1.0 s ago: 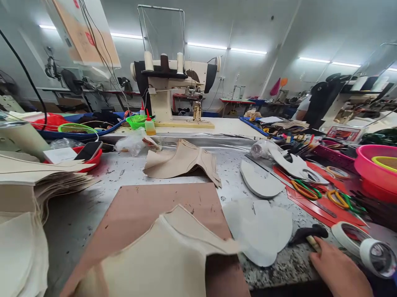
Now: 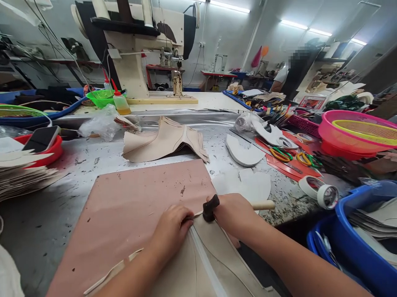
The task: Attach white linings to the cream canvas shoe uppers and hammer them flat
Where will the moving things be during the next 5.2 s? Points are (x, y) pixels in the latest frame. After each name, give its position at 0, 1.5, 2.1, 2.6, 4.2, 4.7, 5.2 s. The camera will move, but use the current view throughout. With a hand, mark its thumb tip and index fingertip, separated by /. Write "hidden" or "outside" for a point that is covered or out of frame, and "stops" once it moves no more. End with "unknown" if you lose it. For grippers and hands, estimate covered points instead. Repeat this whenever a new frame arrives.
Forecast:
cream canvas shoe upper: (192, 266) (194, 275) (192, 274) (188, 281) (174, 295) (167, 283) (170, 286)
hammer with wooden handle: (223, 206) (208, 211) (206, 207) (198, 216) (187, 222) (182, 220) (181, 227)
left hand: (189, 218)/(192, 221) (180, 223)/(182, 227) (176, 225)/(185, 232) (174, 228)/(181, 236) (165, 234)/(169, 240) (160, 240)/(164, 245) (153, 239)/(156, 245)
right hand: (218, 209)/(214, 214) (208, 212)/(202, 211) (205, 210)/(198, 211) (203, 214)/(197, 218) (196, 217)/(190, 218) (187, 221)/(182, 225) (184, 229)/(179, 230)

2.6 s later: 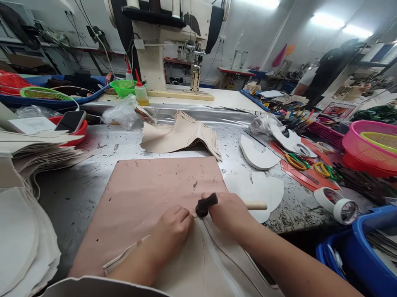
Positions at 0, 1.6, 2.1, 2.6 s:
cream canvas shoe upper: (198, 262) (185, 272) (178, 261) (180, 264)
hammer with wooden handle: (217, 205) (209, 206) (203, 207) (199, 212)
left hand: (188, 214)/(192, 222) (178, 218)/(181, 224) (173, 223)/(176, 228) (166, 221)/(168, 227)
right hand: (216, 205)/(209, 208) (209, 207)/(202, 207) (200, 209)/(194, 212) (196, 216)/(191, 217)

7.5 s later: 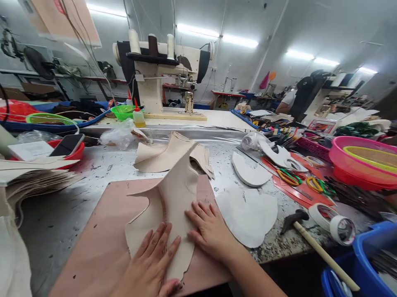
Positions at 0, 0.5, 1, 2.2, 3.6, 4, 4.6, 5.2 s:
cream canvas shoe upper: (169, 210) (167, 214) (169, 200) stops
white U-shaped lining: (245, 216) (242, 207) (209, 242) (261, 293) (157, 266) (156, 261) (156, 248) (152, 246)
left hand: (176, 273)/(183, 238) (195, 278)/(204, 250) (209, 266)/(202, 264) outside (147, 254)/(149, 255) (144, 249)/(139, 261) (182, 285)/(188, 248) (172, 265)/(181, 251)
right hand: (191, 230)/(188, 211) (246, 230)/(241, 225) (210, 276)/(203, 265) (266, 233)/(259, 230) (181, 253)/(179, 251) (183, 248)/(179, 243) (179, 215)/(180, 212) (185, 221)/(174, 215)

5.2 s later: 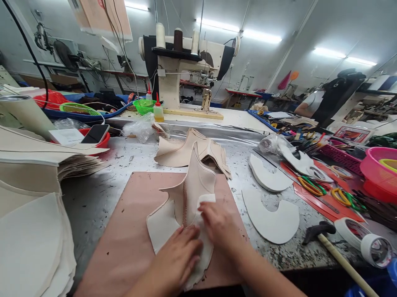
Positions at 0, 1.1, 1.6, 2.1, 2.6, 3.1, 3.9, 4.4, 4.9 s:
white U-shaped lining: (182, 235) (180, 234) (179, 240) (178, 238) (181, 235) (180, 235) (185, 244) (183, 246) (182, 243)
left hand: (195, 256)/(202, 244) (196, 265)/(210, 237) (203, 263)/(213, 231) (203, 269)/(212, 233) (208, 266)/(213, 232) (206, 249)/(213, 230) (186, 240)/(180, 216) (181, 282)/(182, 244) (181, 264)/(183, 244)
right hand: (207, 216)/(196, 209) (205, 199)/(208, 196) (214, 207)/(217, 203) (210, 223)/(207, 218) (206, 198)/(208, 198) (204, 208)/(195, 200) (192, 279)/(189, 273) (190, 291)/(187, 292) (186, 276)/(192, 264)

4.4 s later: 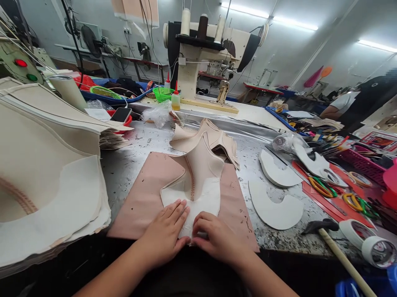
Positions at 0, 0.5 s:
left hand: (187, 235)/(190, 210) (188, 223)/(190, 209)
right hand: (195, 241)/(193, 240) (192, 232)/(197, 224)

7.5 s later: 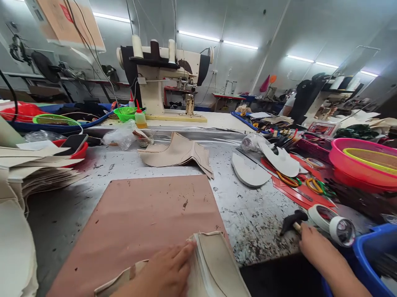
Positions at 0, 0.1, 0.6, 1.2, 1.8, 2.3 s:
hammer with wooden handle: (298, 227) (299, 227) (237, 222) (233, 210) (226, 219) (223, 224)
cream canvas shoe upper: (195, 268) (198, 268) (210, 268) (209, 268) (205, 273) (205, 276)
left hand: (184, 277)/(196, 262) (191, 259)/(196, 260) (198, 237)/(203, 233) (200, 234)/(205, 238) (195, 234)/(199, 239) (195, 233)/(198, 244)
right hand: (300, 232)/(292, 222) (302, 232)/(294, 222) (236, 222)/(228, 219) (225, 215)/(220, 216) (224, 219)/(218, 219) (226, 222)/(219, 221)

